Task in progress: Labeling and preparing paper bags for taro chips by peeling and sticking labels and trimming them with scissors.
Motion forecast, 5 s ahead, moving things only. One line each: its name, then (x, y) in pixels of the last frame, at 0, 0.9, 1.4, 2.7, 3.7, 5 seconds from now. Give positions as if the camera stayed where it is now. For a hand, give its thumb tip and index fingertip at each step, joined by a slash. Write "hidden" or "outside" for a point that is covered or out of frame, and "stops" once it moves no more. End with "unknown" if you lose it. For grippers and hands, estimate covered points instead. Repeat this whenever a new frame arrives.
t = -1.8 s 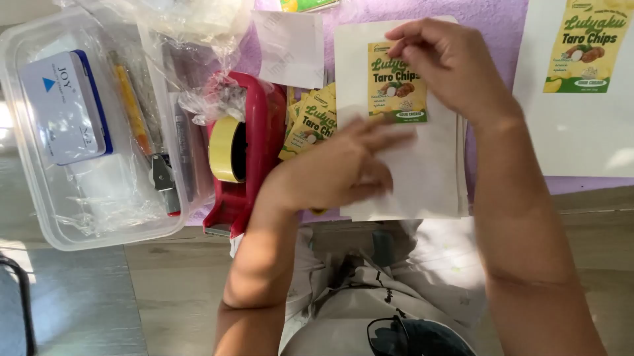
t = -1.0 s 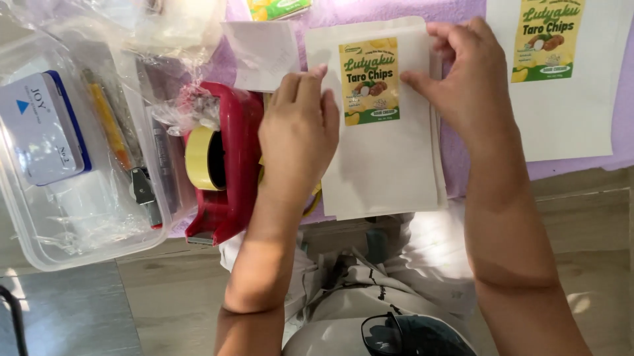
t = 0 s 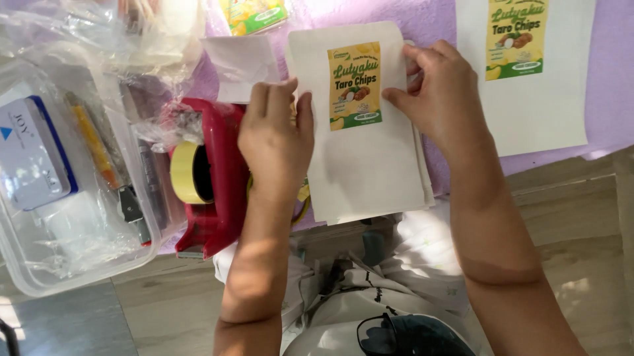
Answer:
white paper bag with taro chips label: (359, 123) (445, 61) (532, 66) (525, 63) stops
yellow taro chips label: hidden hidden hidden (323, 115) (360, 121) (358, 122)
left hand: (302, 92)/(296, 86) (274, 83)/(277, 72) (281, 129)/(278, 104) (291, 107)/(295, 107) (337, 110)/(341, 107) (337, 113)/(338, 119)
right hand: (384, 97)/(398, 51) (518, 25)/(547, 15) (564, 10)/outside (339, 128)/(337, 65) (341, 113)/(353, 98) (345, 106)/(356, 104)

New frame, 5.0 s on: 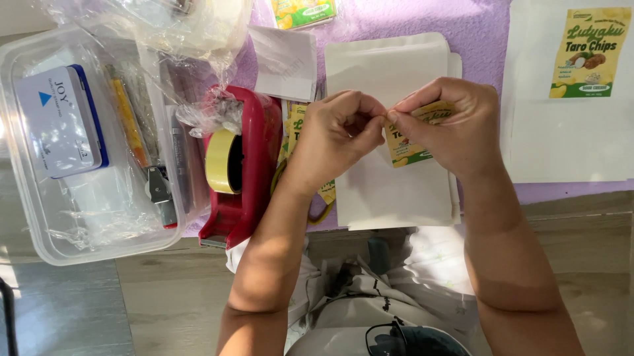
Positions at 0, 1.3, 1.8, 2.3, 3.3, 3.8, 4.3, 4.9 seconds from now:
left hand: (382, 119)/(383, 125) (379, 123)/(382, 128) (378, 124)/(386, 128) (380, 131)/(385, 132) (384, 135)/(392, 138) stops
right hand: (389, 112)/(402, 112) (386, 119)/(397, 117) (389, 127)/(397, 122) (390, 131)/(398, 125) (390, 139)/(402, 128) (390, 143)/(400, 131) (390, 141)/(399, 130) (391, 138)/(401, 125)

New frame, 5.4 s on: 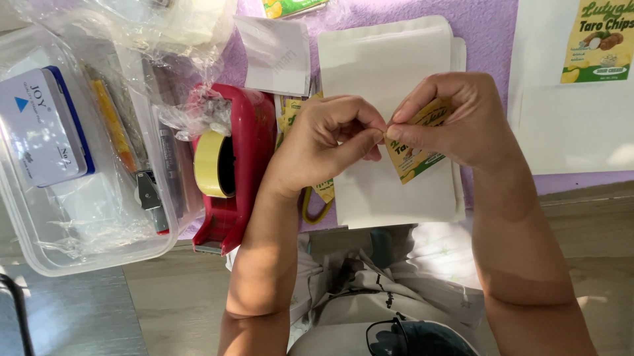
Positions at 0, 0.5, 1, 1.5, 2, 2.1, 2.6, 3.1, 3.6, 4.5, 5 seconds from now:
yellow taro chips label: (418, 139) (418, 137) (418, 137) (417, 137) (417, 136) (417, 137) (416, 135) (407, 86) (372, 79) (393, 73) (401, 98)
left hand: (380, 135)/(385, 135) (380, 138)/(386, 136) (381, 137)/(387, 137) (378, 135)/(381, 136) (375, 132)/(381, 133) (376, 134)/(382, 135) (377, 127)/(379, 126) (379, 120)/(377, 127) (369, 123)/(369, 130) (353, 90)/(367, 69) (379, 107)/(388, 88)
right hand: (389, 135)/(399, 123) (390, 136)/(398, 124) (390, 135)/(397, 123) (386, 132)/(396, 123) (386, 127)/(392, 123) (385, 129)/(392, 125) (384, 127)/(391, 122) (388, 125)/(422, 48) (385, 117)/(398, 95) (414, 93)/(401, 69) (408, 101)/(410, 81)

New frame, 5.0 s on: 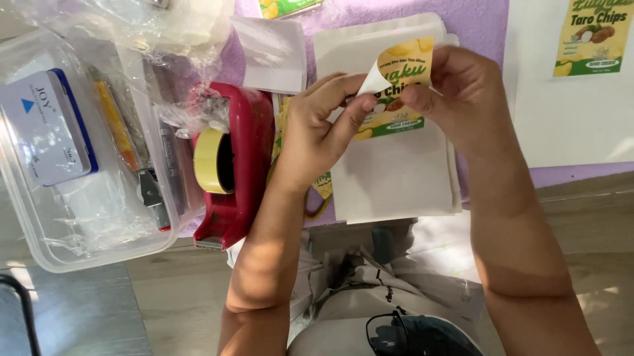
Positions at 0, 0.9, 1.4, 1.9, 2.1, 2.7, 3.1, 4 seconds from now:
yellow taro chips label: (393, 91) (387, 84) (384, 77) stops
left hand: (371, 99)/(380, 82) (365, 92)/(357, 89) (359, 96)/(369, 87) (356, 110)/(368, 87) stops
right hand: (400, 94)/(402, 75) (406, 70)/(411, 84) (395, 87)/(410, 72) (391, 104)/(399, 78) (392, 105)/(400, 81) (392, 107)/(399, 83) (390, 108)/(398, 83) (396, 107)/(397, 80)

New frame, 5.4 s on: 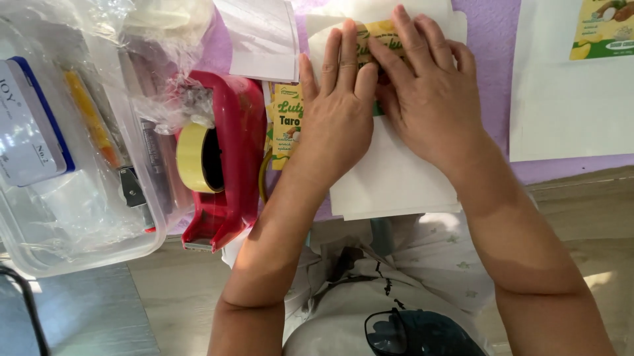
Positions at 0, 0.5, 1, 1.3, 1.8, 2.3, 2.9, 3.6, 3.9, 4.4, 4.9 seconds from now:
white paper bag: (384, 115) (384, 115) (384, 115) (384, 115) (384, 115) (384, 115) (384, 115) (384, 115) (386, 107) (387, 108) (404, 75)
yellow taro chips label: (378, 61) (381, 62) (380, 65) (380, 66) (382, 42) (377, 62) (376, 64) (376, 64) (379, 64) (382, 74) (396, 46)
white label backing paper: hidden hidden hidden hidden (395, 65) (388, 122) (262, 20) (264, 23) (257, 23) (244, 29) (252, 35)
left hand: (356, 94)/(368, 80) (352, 98)/(371, 83) (345, 102)/(362, 83) (350, 121)/(371, 133) (352, 64)/(367, 61) (379, 139)/(370, 150) (288, 69)/(309, 59) (298, 51)/(286, 23) (306, 56)/(302, 33) (316, 63)/(319, 18) (325, 53)/(315, 51)
right hand: (380, 77)/(373, 40) (384, 66)/(373, 26) (418, 28)/(398, 1) (394, 6)/(376, 31) outside/(372, 33) (390, 10)/(370, 31) (344, 120)/(344, 26) (416, 67)/outside (391, 42)/outside (404, 45)/(445, 0) (448, 69)/(458, 45)

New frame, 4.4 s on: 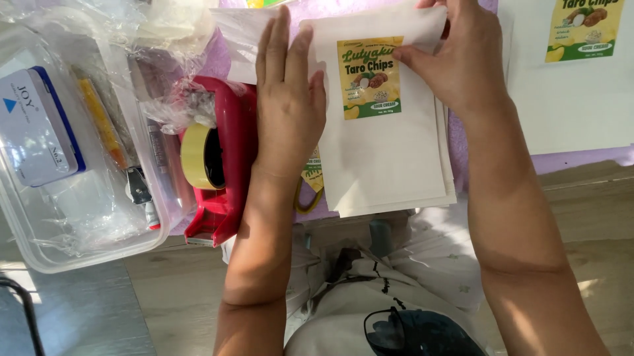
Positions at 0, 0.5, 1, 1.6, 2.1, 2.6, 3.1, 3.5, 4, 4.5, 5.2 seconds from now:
white paper bag: (376, 109) (390, 75) (577, 62) (566, 58) stops
yellow taro chips label: (371, 78) (378, 51) (597, 17) (588, 10) stops
yellow taro chips label: hidden hidden (308, 122) (309, 122) (310, 123) (376, 99) (394, 111) stops
left hand: (310, 69)/(311, 28) (316, 58)/(307, 57) (288, 59)/(269, 14) (297, 121)/(295, 70) (283, 102)/(300, 60) (330, 81)/(340, 74) (353, 94)/(358, 97) (356, 97)/(361, 102) (361, 99)/(363, 99) (360, 100)/(359, 101) (357, 96)/(364, 98)
right hand: (391, 52)/(425, 11) (430, 72)/(438, 50) (626, 35)/(621, 33) (338, 119)/(334, 67) (346, 127)/(342, 67) (376, 78)/(390, 72) (370, 99)/(384, 90) (367, 97)/(372, 90) (370, 103)/(375, 92) (373, 96)/(372, 95) (370, 92)/(372, 91)

